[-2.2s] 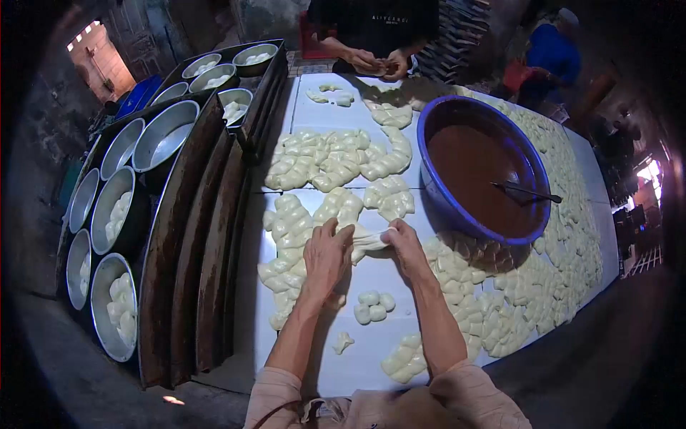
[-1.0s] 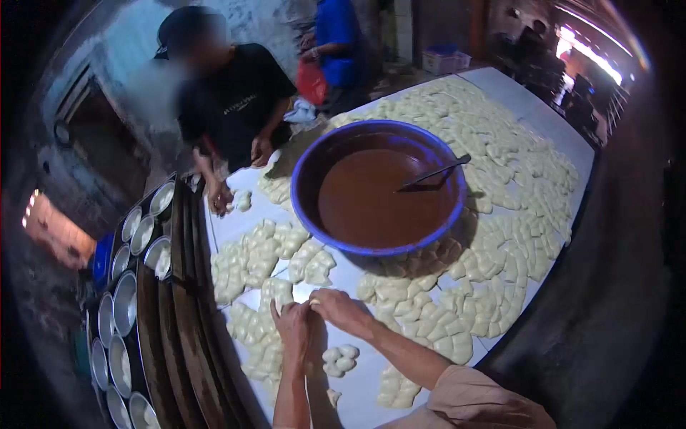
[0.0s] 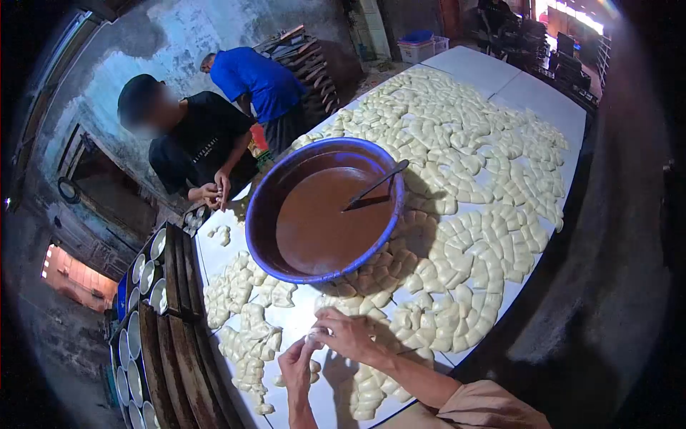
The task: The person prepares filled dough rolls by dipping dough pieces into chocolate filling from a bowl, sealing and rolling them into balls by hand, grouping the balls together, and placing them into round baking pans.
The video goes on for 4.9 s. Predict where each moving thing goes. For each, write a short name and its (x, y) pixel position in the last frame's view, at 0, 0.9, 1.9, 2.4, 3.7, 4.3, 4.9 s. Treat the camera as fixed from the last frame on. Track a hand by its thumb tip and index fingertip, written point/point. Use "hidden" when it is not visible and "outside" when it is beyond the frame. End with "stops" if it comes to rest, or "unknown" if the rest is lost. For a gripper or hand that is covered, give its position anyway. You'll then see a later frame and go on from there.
dough piece: (316, 336) (320, 246) (288, 335) (291, 335) (315, 356) (304, 387) hidden
left hand: (312, 343)/(311, 337) (332, 356)/(321, 339) (276, 343)/(288, 335) (281, 332)/(286, 325) (265, 370)/(272, 363) (283, 397)/(281, 395) (282, 411)/(281, 407)
right hand: (312, 335)/(313, 320) (311, 242)/(314, 241) (287, 329)/(284, 321) (294, 335)/(294, 330) (318, 361)/(315, 346) (305, 386)/(311, 379) (276, 387)/(267, 376)

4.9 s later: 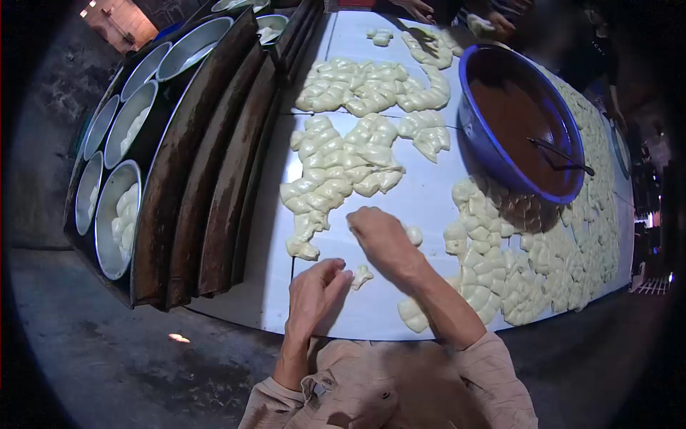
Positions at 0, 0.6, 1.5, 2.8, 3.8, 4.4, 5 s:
dough piece: (353, 222) (400, 259) (434, 257) (545, 165) (451, 213) (423, 228) (423, 238)
small dough scrap: (361, 277) (361, 271) (347, 274) stops
left hand: (348, 275)/(340, 266) (363, 276)/(356, 265) (351, 278)/(347, 257) (489, 241)/(477, 207) (437, 210)/(435, 205) (425, 214)/(425, 208) (426, 231)/(424, 221)
right hand: (354, 236)/(352, 215) (393, 264)/(388, 257) (429, 261)/(417, 254) (557, 155)/(551, 155) (454, 234)/(461, 202) (434, 249)/(432, 221) (434, 239)/(439, 228)

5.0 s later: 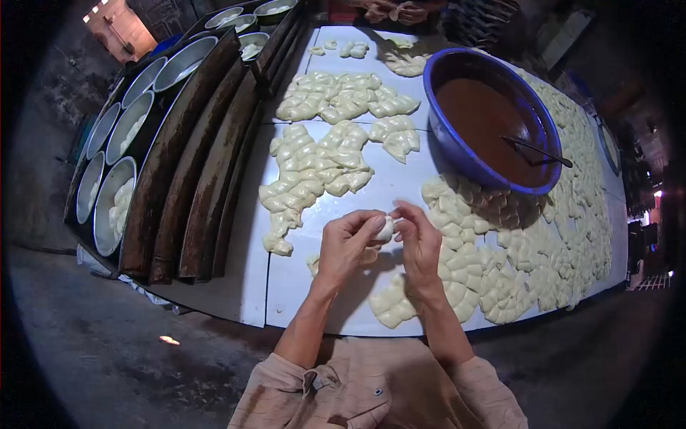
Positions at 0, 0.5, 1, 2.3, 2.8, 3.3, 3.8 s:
cluster of filled dough balls: (370, 253) (369, 241) (371, 240) (194, 72) (183, 72) stops
dough piece: (383, 228) (383, 249) hidden hidden hidden hidden hidden
dough piece: hidden hidden hidden hidden (265, 240) (271, 239) (286, 233)
left hand: (382, 220)/(384, 212) (364, 271)/(348, 219) (376, 258)/(362, 221) (181, 75)/(180, 72) (91, 143)/(93, 104) (265, 254)/(263, 233) (282, 244)/(279, 216)
right hand: (390, 226)/(396, 217) (385, 247)/(395, 223) (381, 249)/(375, 232) (199, 62)/(205, 59) (314, 183)/(322, 182) (286, 242)/(282, 238) (296, 241)/(293, 229)

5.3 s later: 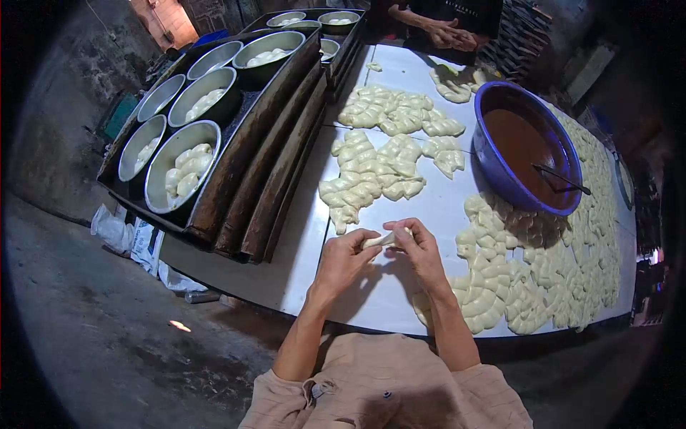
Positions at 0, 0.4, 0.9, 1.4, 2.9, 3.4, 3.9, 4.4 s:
dough piece: (383, 240) (390, 244) (373, 249) (408, 233) (538, 167) (520, 175) (486, 192) (432, 191)
left hand: (380, 250)/(375, 238) (384, 259)/(381, 223) (372, 255)/(361, 214) (371, 267)/(359, 236) (454, 232)/(449, 206) (451, 240)/(448, 225) (470, 188)/(479, 194) (427, 193)/(419, 186)
right hand: (396, 230)/(392, 225) (379, 249)/(377, 241) (375, 251)/(370, 240) (415, 230)/(409, 225) (536, 160)/(533, 163) (519, 170)/(516, 173) (497, 170)/(492, 172) (431, 207)/(435, 193)

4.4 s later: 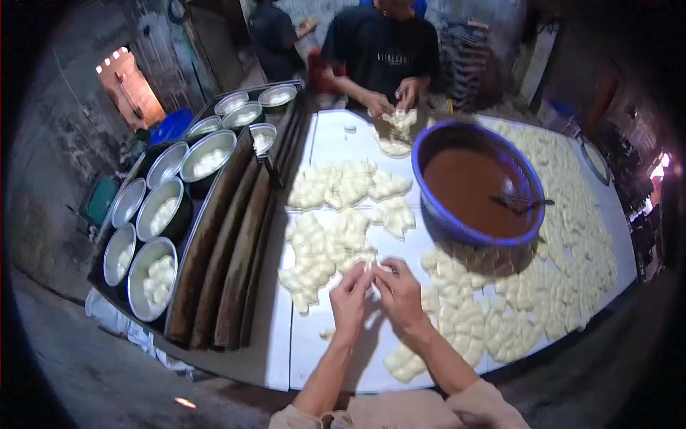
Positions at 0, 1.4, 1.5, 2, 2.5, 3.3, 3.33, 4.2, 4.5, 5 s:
dough piece: (372, 267) (372, 317) stops
dough piece: hidden (302, 299) (302, 299) (308, 307) (327, 297) (336, 295) (337, 296) (371, 294) (402, 282) (482, 213)
left hand: (367, 270)/(362, 263) (329, 310)/(316, 300) (308, 308)/(291, 297) (314, 321)/(311, 316) (318, 304)/(315, 292) (326, 300)/(330, 290) (326, 301)/(329, 292) (360, 298)/(354, 277) (406, 292)/(392, 251) (424, 289)/(411, 262)
right hand: (374, 282)/(375, 269) (371, 320)/(373, 307) (363, 314)/(368, 300) (304, 296)/(306, 306) (333, 299)/(338, 302) (329, 297)/(332, 290) (331, 298)/(332, 293) (370, 291)/(372, 280) (398, 285)/(399, 277) (486, 202)/(484, 205)

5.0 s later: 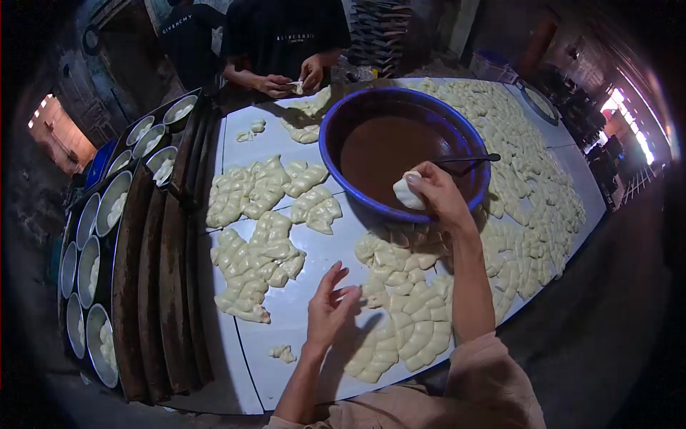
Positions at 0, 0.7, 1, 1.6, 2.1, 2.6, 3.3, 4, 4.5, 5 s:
small dough scrap: (283, 353) (283, 353) (283, 353) hidden hidden hidden (278, 350) (280, 340) (286, 343) (303, 346)
dough piece: (409, 191) (368, 229) (325, 278) (286, 307) (294, 300) (307, 320) (292, 332) stops
left hand: (357, 292)/(338, 264) (348, 251)/(364, 246) (307, 281)/(313, 277) (273, 289)/(282, 285) (287, 303)/(293, 292) (266, 309)/(259, 296) (265, 349)/(261, 336) (272, 349)/(271, 340) (273, 352)/(274, 343) (248, 325)/(244, 316)
right hand: (411, 178)/(409, 181) (370, 207)/(365, 209) (324, 288)/(322, 268) (290, 319)/(283, 299) (294, 294)/(301, 293) (313, 314)/(311, 308) (283, 361)/(280, 329) (274, 346)/(272, 336) (277, 354)/(278, 348) (294, 356)/(296, 356)

